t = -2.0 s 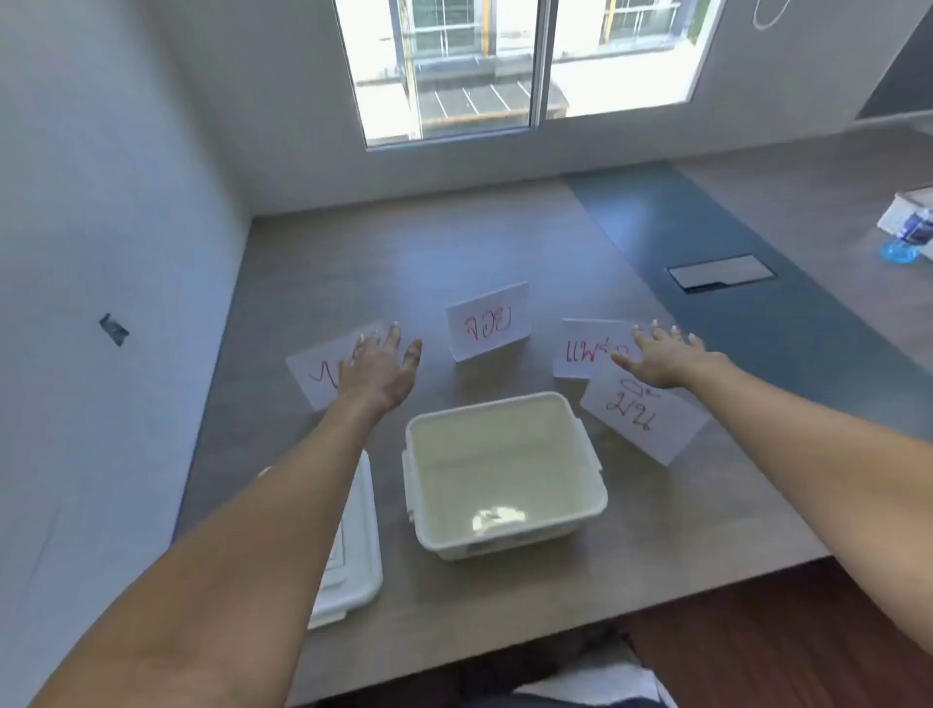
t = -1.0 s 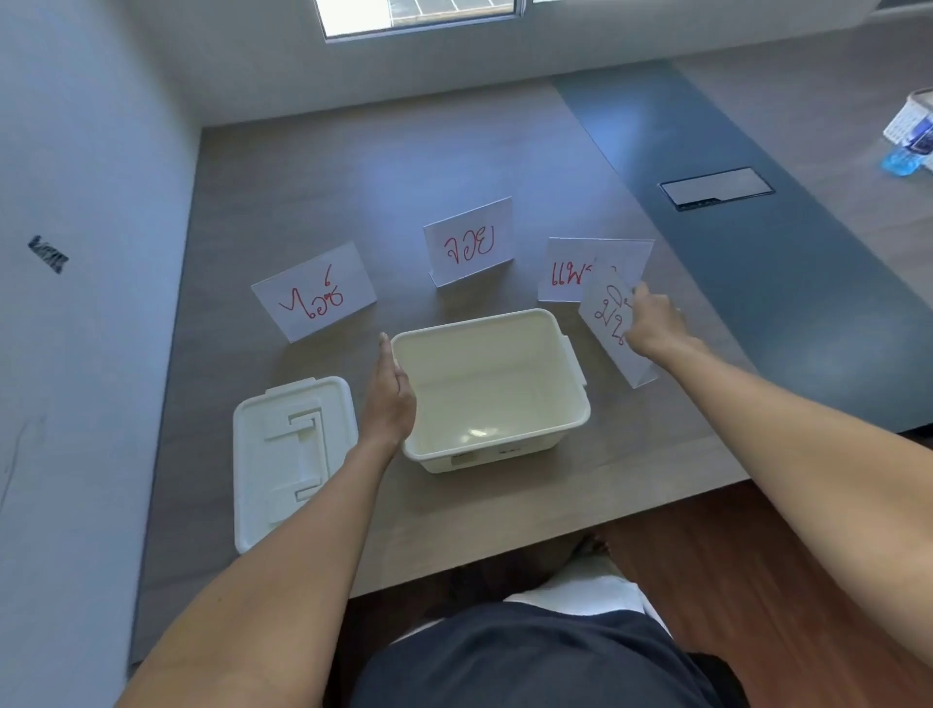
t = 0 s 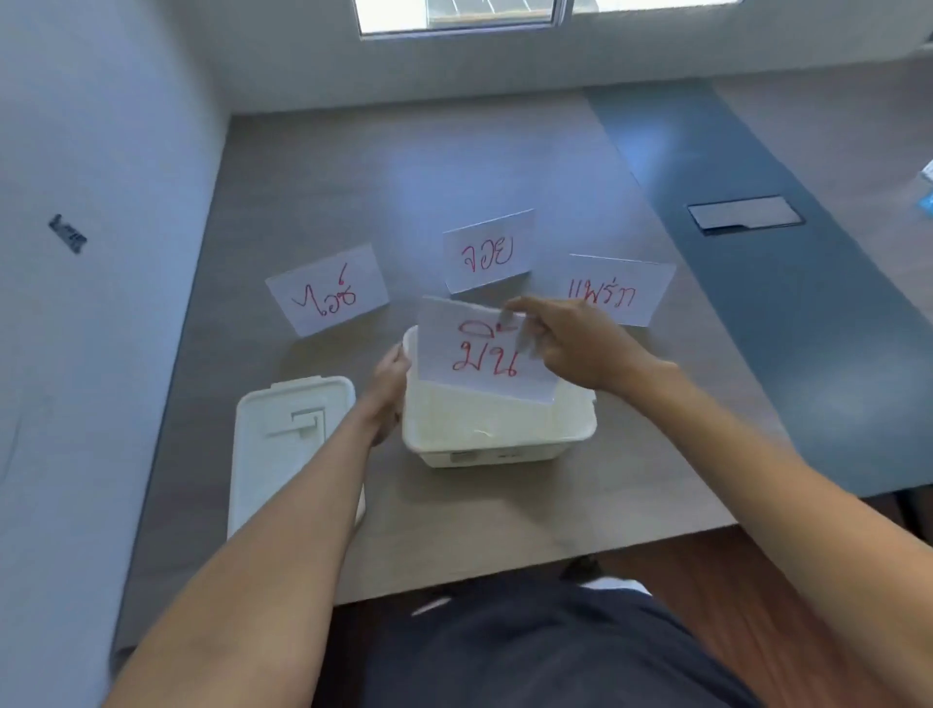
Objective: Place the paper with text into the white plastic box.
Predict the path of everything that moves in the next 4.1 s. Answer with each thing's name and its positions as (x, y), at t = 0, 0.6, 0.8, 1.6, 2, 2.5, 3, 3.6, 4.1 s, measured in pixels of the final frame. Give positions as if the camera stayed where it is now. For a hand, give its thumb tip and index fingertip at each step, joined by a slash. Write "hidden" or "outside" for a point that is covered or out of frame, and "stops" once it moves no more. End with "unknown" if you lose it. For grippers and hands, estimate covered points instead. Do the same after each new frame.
white card with red Thai text มิ้น: (487, 352) (490, 422) (490, 422) (490, 422) (490, 422) (490, 422) (490, 422) hidden hidden
white card with red Thai text แพรวา: (618, 290) (618, 290) (618, 290) (608, 284) (611, 290) (602, 264) (493, 273) (487, 406) (498, 406)
left hand: (424, 348)/(433, 341) (430, 348)/(443, 346) (424, 340)/(442, 340) (416, 327)/(434, 332) stops
right hand: (547, 330)/(504, 314) (527, 381)/(514, 379) (536, 340)/(522, 336) (582, 270)/(586, 253) (610, 278)/(607, 269) (614, 251)/(607, 243) (511, 250)/(493, 211) (487, 389)/(470, 389) (494, 310)/(485, 314)

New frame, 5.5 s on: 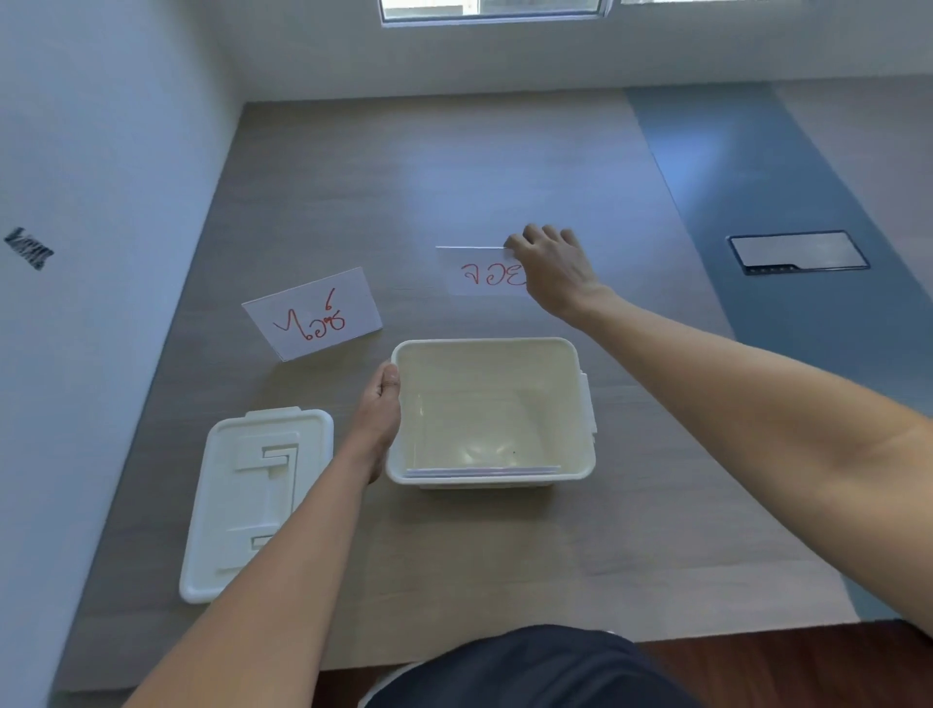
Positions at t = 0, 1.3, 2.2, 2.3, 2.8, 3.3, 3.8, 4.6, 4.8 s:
white card with red Thai text จอย: (491, 272) (479, 470) (478, 452) (478, 452) (478, 452) (478, 452) (478, 452) hidden hidden
white card with red Thai text ไอซ์: (313, 314) (313, 314) (313, 314) (313, 314) (317, 316) (383, 284) (464, 266) (466, 428) (466, 439)
left hand: (392, 369)/(414, 368) (396, 371)/(413, 384) (380, 372)/(403, 376) (382, 369)/(392, 367) (381, 373)/(386, 368) (383, 371)/(401, 368) (384, 361)/(409, 372) stops
right hand: (547, 260)/(517, 244) (510, 458)/(489, 454) (446, 292)/(445, 277) (425, 282)/(425, 267) (337, 291)/(329, 276) (419, 254)/(409, 263) (509, 239)/(499, 238) (504, 421)/(491, 415) (506, 435)/(491, 442)

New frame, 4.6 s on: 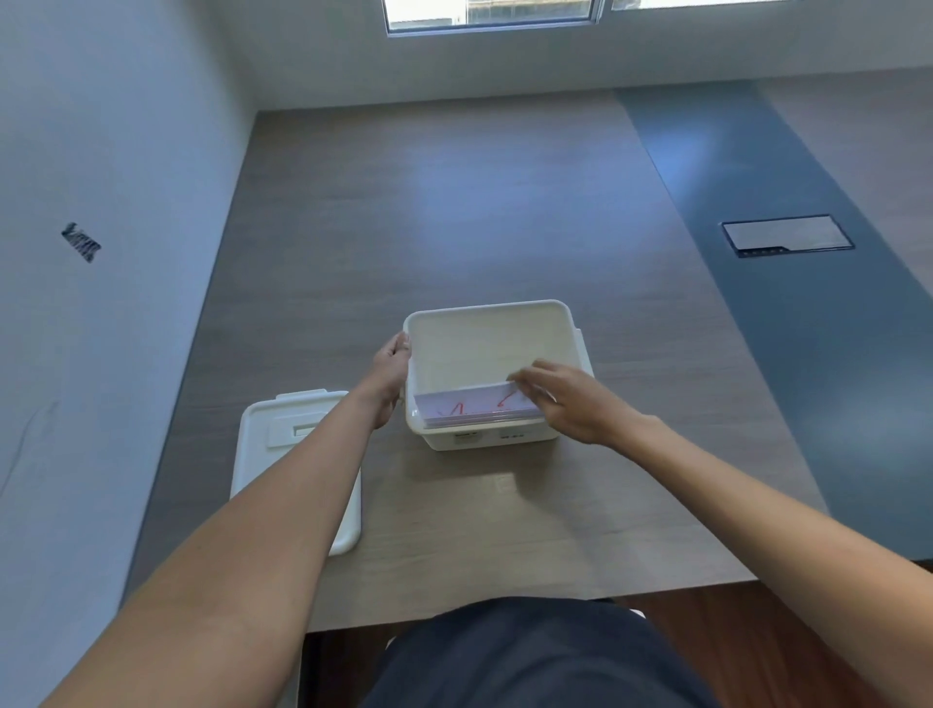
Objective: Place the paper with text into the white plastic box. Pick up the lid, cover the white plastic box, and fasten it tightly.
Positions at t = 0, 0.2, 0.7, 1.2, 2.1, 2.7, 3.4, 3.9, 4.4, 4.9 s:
white plastic lid with handle: (297, 470) (297, 470) (297, 470) (297, 470) (284, 492) (266, 425) (399, 289) (488, 348) (498, 364) (497, 365)
left hand: (408, 338)/(430, 344) (410, 337)/(431, 346) (394, 332)/(378, 334) (265, 411)/(219, 405) (244, 550)/(234, 571) (198, 473)/(205, 489) (285, 275)/(278, 287) (402, 332)/(391, 326) (408, 374)/(402, 352) (415, 373)/(411, 370)
right hand: (524, 385)/(511, 382) (526, 399)/(511, 407) (504, 309)/(504, 276) (376, 315)/(375, 286) (287, 445)/(302, 395) (265, 344)/(325, 343) (485, 222)/(492, 256) (575, 309)/(583, 348) (574, 361)/(587, 365) (571, 363)/(581, 365)

